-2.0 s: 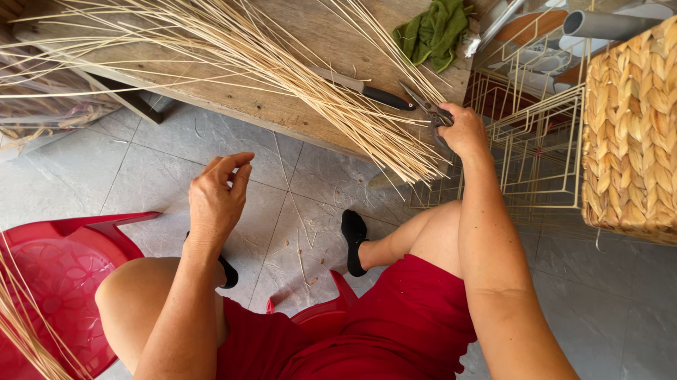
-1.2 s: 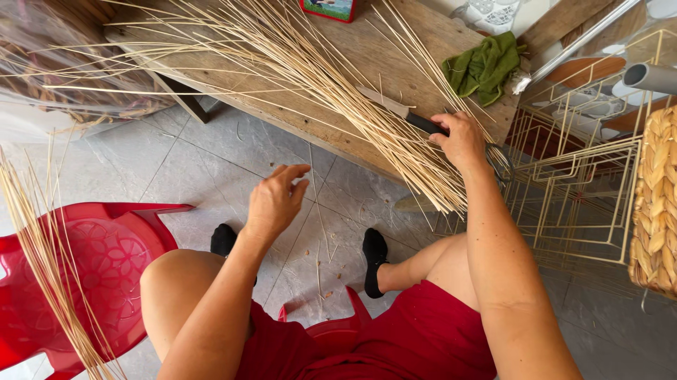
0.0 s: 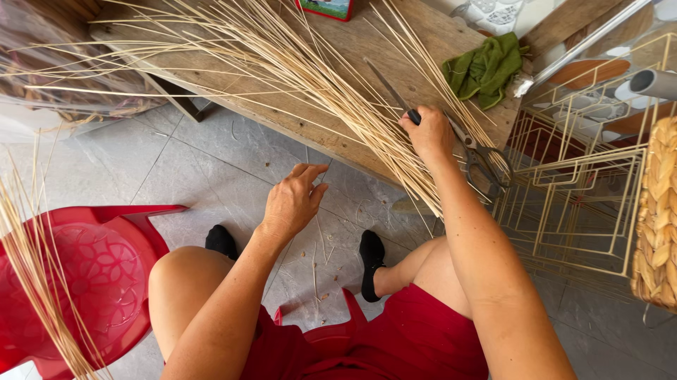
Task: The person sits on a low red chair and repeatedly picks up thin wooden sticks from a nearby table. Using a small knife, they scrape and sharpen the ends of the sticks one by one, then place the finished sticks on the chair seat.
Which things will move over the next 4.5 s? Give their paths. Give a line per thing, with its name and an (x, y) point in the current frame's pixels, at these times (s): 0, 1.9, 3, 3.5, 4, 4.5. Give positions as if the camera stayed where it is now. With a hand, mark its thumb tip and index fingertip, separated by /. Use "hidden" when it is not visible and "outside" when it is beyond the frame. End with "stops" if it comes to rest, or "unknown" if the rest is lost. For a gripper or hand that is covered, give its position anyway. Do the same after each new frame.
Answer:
black-handled knife: (406, 108) hidden (518, 261) (483, 294) (485, 350) outside
long thin wooden stick: hidden hidden (426, 293) (399, 324) (377, 343) outside
left hand: (325, 186)/(323, 168) (385, 267)/(368, 227) outside outside outside outside

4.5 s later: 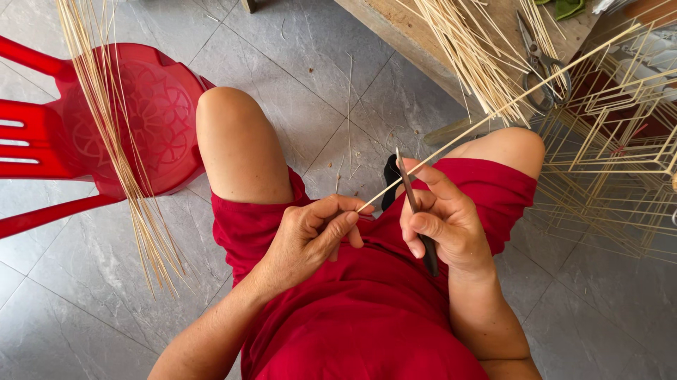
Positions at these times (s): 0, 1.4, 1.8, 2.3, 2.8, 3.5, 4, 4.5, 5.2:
black-handled knife: (415, 209) (384, 219) (384, 218) (389, 213) (453, 168) (547, 151) (390, 222) (390, 224) (412, 207)
long thin wooden stick: (423, 164) (411, 176) (408, 175) (412, 173) (401, 177) (378, 177) (395, 188) (406, 189) (377, 206)
left hand: (354, 214)/(369, 207) (360, 215)/(363, 210) (359, 213)/(363, 209) (356, 213)/(367, 207) (338, 215)/(348, 211) (334, 214)/(348, 212) (362, 213)/(370, 205) (360, 220)/(369, 210) (358, 223)/(365, 212)
right hand: (419, 218)/(406, 165) (376, 227)/(373, 193) (375, 226)/(373, 192) (382, 220)/(381, 186) (445, 173)/(451, 134) (552, 141)/(543, 119) (386, 219)/(377, 194) (389, 220)/(380, 204) (411, 201)/(403, 184)

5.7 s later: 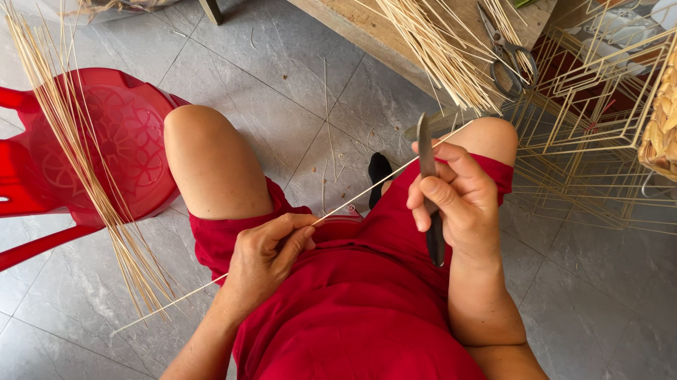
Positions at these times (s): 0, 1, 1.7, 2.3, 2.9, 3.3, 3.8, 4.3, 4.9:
black-handled knife: (429, 185) (415, 221) (409, 234) (408, 234) (406, 237) (406, 235) (409, 233) (408, 232) (404, 230)
long thin wooden stick: (312, 224) (283, 241) (284, 247) (284, 247) (284, 240) (285, 237) (286, 236) stops
left hand: (311, 229)/(317, 220) (357, 205)/(366, 186) (366, 201)/(370, 187) (366, 200)/(370, 183) (364, 199)/(369, 183) (367, 199)/(370, 182) (370, 198)/(373, 182) (373, 194)/(374, 181) (373, 188)/(372, 179)
right hand: (425, 182)/(422, 145) (424, 223)/(401, 167) (426, 222)/(396, 176) (424, 221)/(394, 175) (425, 220)/(395, 176) (424, 220)/(397, 174) (426, 213)/(393, 171) (423, 208)/(390, 169) (417, 202)/(384, 167)

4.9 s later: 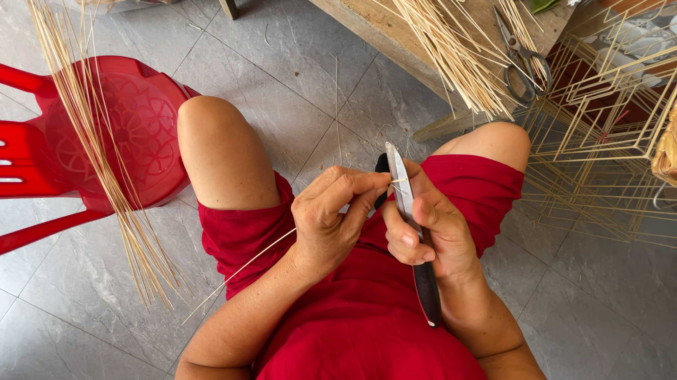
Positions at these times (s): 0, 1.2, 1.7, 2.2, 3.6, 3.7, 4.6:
black-handled knife: (413, 229) (407, 235) (369, 238) (417, 189) (385, 190) (383, 192) (416, 180)
long thin wooden stick: (298, 227) (349, 186) (330, 188) hidden (273, 164) (271, 167) (273, 148)
short thin wood sliver: hidden hidden hidden hidden (381, 96) (375, 100) (391, 87)
left hand: (383, 186)/(384, 176) (403, 163)/(401, 153) (504, 4)/outside unknown
right hand: (427, 202)/(394, 166) (408, 186)/(380, 158) (348, 202)/(326, 188) (423, 164)/(397, 131) (365, 156)/(360, 171) (363, 159)/(358, 175) (391, 144)/(385, 145)

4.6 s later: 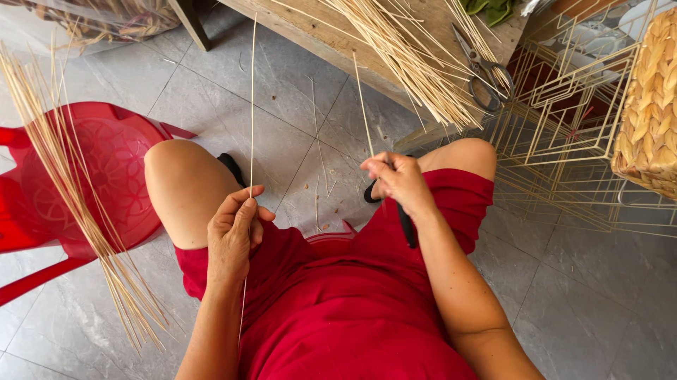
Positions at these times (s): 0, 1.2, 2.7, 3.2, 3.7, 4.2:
black-handled knife: (399, 198) (417, 186) (378, 221) (355, 243) (355, 241) (378, 223)
long thin wooden stick: (252, 185) (274, 192) (339, 199) (350, 209) (352, 217) (353, 220)
short thin wood sliver: (364, 111) (375, 125) (333, 157) stops
left hand: (249, 201)/(260, 190) (267, 200)/(278, 194) (312, 233)/(322, 229) (322, 242)/(329, 238) (320, 254)/(326, 246) (312, 264)/(319, 257)
right hand: (370, 166)/(365, 167) (388, 156)/(380, 158) (362, 203)/(350, 175) (339, 238)/(333, 224) (344, 238)/(341, 228) (370, 211)/(367, 207)

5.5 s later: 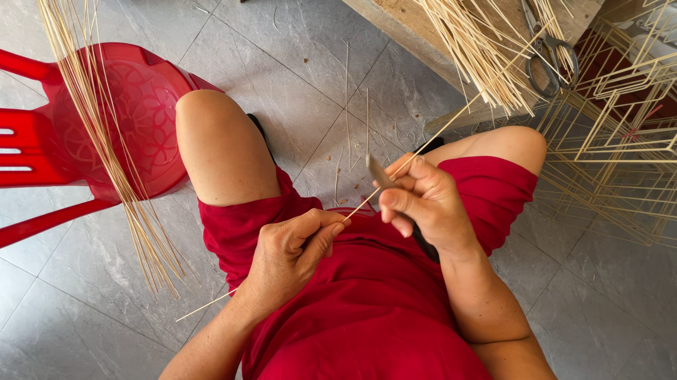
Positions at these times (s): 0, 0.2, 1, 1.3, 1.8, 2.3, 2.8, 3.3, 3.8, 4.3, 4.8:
black-handled knife: (399, 204) (414, 194) (456, 164) (486, 162) (376, 255) (392, 205) (439, 190) (381, 212) (377, 206) (400, 188) (364, 208)
long thin wooden stick: (365, 202) (361, 207) (320, 227) (298, 205) (267, 80) (281, 114) (405, 137) (407, 135) (400, 146) (401, 149) (379, 142)
left hand: (339, 227)/(343, 222) (335, 231)/(339, 226) (314, 235)/(322, 231) (292, 211)/(302, 210) (267, 84)/(273, 55) (282, 119)/(289, 103) (311, 193)/(314, 172) (341, 197)/(348, 194) (336, 212)/(341, 206) (325, 221)/(329, 213) (325, 213)/(328, 208)
right hand: (390, 189)/(389, 182) (403, 178)/(403, 175) (446, 135)/(441, 132) (498, 113)/(489, 89) (364, 246)/(335, 232) (391, 190)/(378, 135) (446, 160)/(429, 122) (370, 192)/(359, 167) (366, 193)/(358, 185) (389, 170)/(381, 163) (352, 196)/(344, 186)

